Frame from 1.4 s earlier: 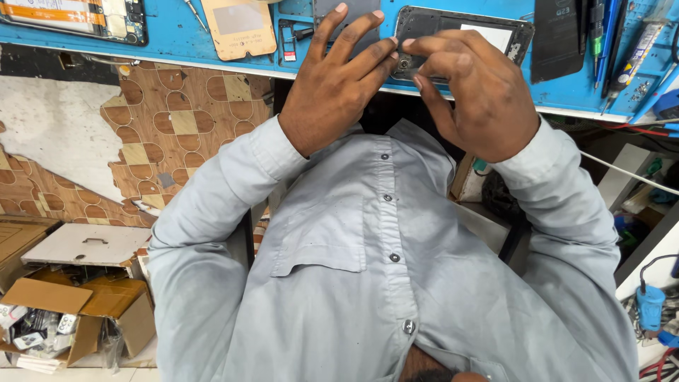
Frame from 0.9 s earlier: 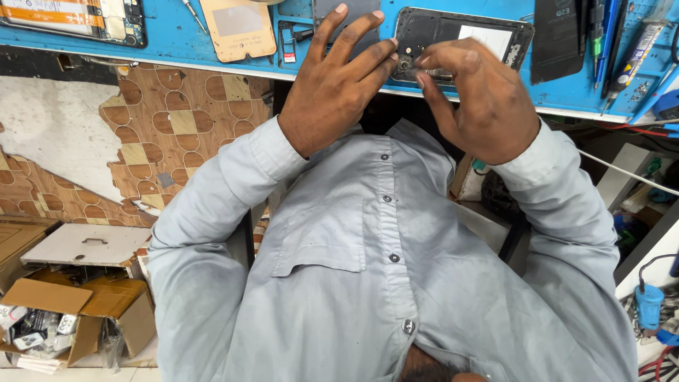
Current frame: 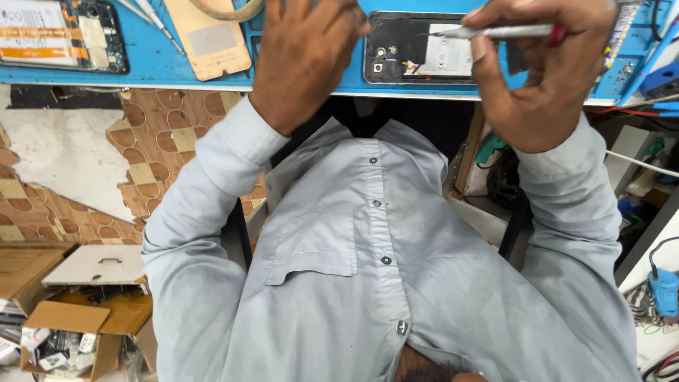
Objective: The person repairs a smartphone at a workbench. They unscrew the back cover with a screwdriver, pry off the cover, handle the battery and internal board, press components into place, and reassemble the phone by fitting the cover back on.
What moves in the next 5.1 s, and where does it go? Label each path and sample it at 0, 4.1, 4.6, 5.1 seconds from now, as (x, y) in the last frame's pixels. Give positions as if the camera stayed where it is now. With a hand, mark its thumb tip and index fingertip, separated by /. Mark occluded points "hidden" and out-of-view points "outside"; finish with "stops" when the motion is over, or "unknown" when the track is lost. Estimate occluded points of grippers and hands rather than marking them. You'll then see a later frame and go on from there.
silver screwdriver with red cap: (499, 33) hidden (533, 43) (525, 50)
left hand: (354, 40)/(349, 28) (459, 31)/(484, 10) unknown

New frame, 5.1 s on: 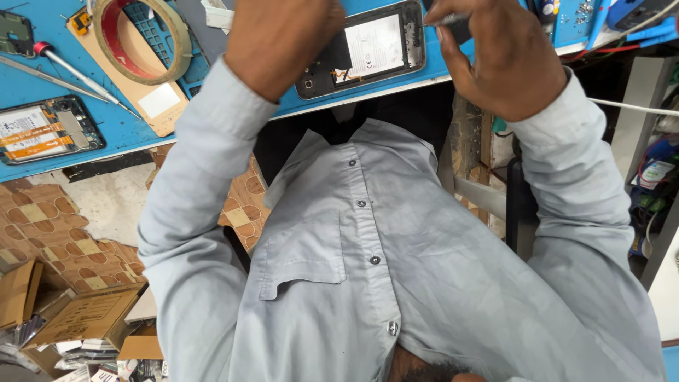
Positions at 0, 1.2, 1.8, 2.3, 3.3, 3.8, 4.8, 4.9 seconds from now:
silver screwdriver with red cap: (454, 19) (452, 16) (474, 0) (477, 11) hidden hidden (455, 34) (460, 33)
left hand: (308, 5)/(299, 15) (388, 42)/(392, 30) (402, 17)/outside unknown
right hand: (436, 28)/outside (447, 27)/(453, 4) (476, 16)/outside (471, 24)/outside (430, 45)/(441, 25) (433, 43)/(451, 42) (441, 40)/(451, 20) (446, 36)/(458, 17)

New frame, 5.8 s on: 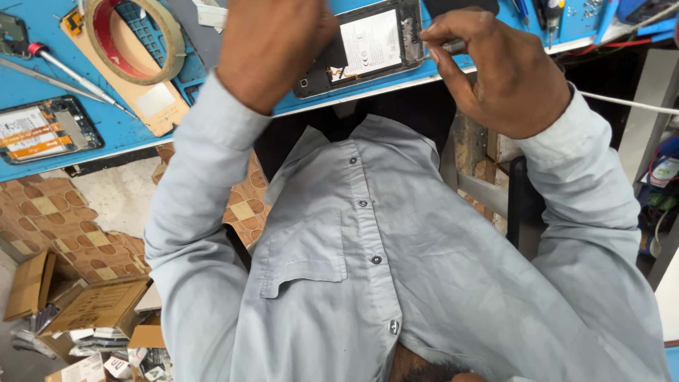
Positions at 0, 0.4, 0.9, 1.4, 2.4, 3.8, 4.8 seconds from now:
silver screwdriver with red cap: (454, 47) (455, 54) (448, 62) (442, 69) (436, 65) (434, 70) (430, 62)
left hand: (308, 14)/(304, 20) (270, 8)/(266, 13) (260, 9)/(260, 20) (275, 30)/(280, 29) (330, 64)/(341, 42) (356, 161)/(369, 147) (360, 169)/(370, 157)
right hand: (431, 52)/(451, 26) (432, 57)/(451, 35) (437, 73)/(433, 65) (437, 73)/(451, 65) (440, 72)/(449, 69) (435, 75)/(442, 68) (428, 70)/(441, 57)

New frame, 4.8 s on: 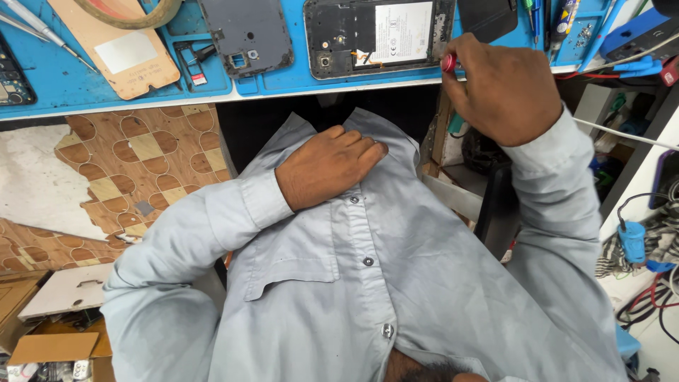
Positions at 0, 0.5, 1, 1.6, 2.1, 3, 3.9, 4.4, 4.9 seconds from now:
silver screwdriver with red cap: (449, 63) outside outside outside (511, 19) (491, 28) (465, 44) (468, 37) (484, 36)
left hand: (364, 162)/(376, 150) (365, 159)/(371, 151) (366, 156)/(368, 149) (362, 158)/(370, 150) (357, 160)/(373, 148) (358, 156)/(372, 144) (358, 156)/(370, 143) (354, 156)/(364, 146) (349, 159)/(366, 144)
right hand: (445, 70)/(461, 60) outside unknown

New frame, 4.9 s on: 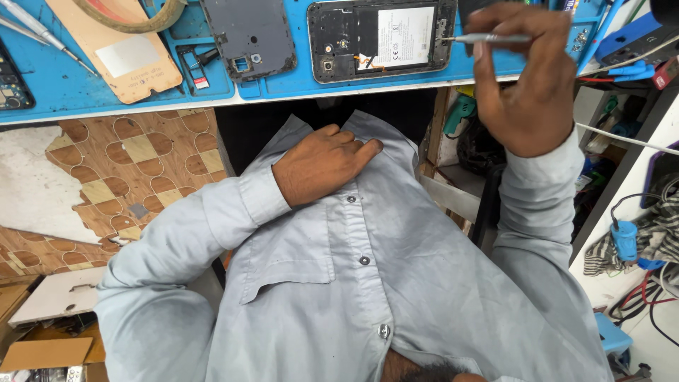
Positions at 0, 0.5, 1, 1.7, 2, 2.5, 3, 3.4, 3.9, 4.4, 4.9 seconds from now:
black smartphone with open back: (382, 40) (382, 40) (382, 40) (382, 40) (382, 40) (382, 40) (382, 40) (339, 36) (354, 37) outside (409, 27)
silver screwdriver with red cap: (493, 39) (525, 29) (445, 45) outside outside outside outside outside stops
left hand: (353, 160)/(370, 145) (357, 157)/(373, 141) (352, 158)/(362, 147) (334, 157)/(340, 146) (331, 158)/(343, 141) (335, 154)/(347, 137) (327, 159)/(334, 151) (328, 157)/(342, 143) (330, 155)/(338, 141) (345, 150)/(359, 139) (287, 71)/(287, 35)
right hand: (478, 44)/(506, 38) (517, 37)/(551, 13) (433, 48)/(447, 42) outside outside outside outside (346, 93)/outside (358, 89)/outside (405, 67)/outside (471, 6)/(356, 94)

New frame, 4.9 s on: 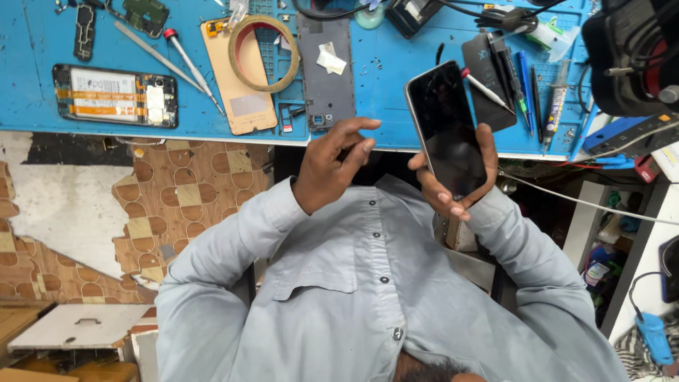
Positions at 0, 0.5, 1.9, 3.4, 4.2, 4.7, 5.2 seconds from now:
black smartphone with open back: (447, 131) (446, 134) (523, 157) (499, 129) (491, 127) (472, 107) (471, 123)
small black pin tool: (297, 111) (297, 111) (515, 157) (466, 98) (454, 99) (307, 98) (282, 90)
left hand: (369, 146)/(373, 127) (275, 107)/(265, 104) (491, 161)/(506, 140) (451, 98)/(451, 82) (441, 105)/(441, 90) (300, 105)/(295, 91) (279, 96)/(276, 86)
right hand: (488, 123)/(411, 165) (486, 118)/(415, 166) (599, 151)/(505, 182) (571, 145)/(443, 148) (555, 144)/(435, 148) (517, 111)/(425, 118) (510, 122)/(426, 138)

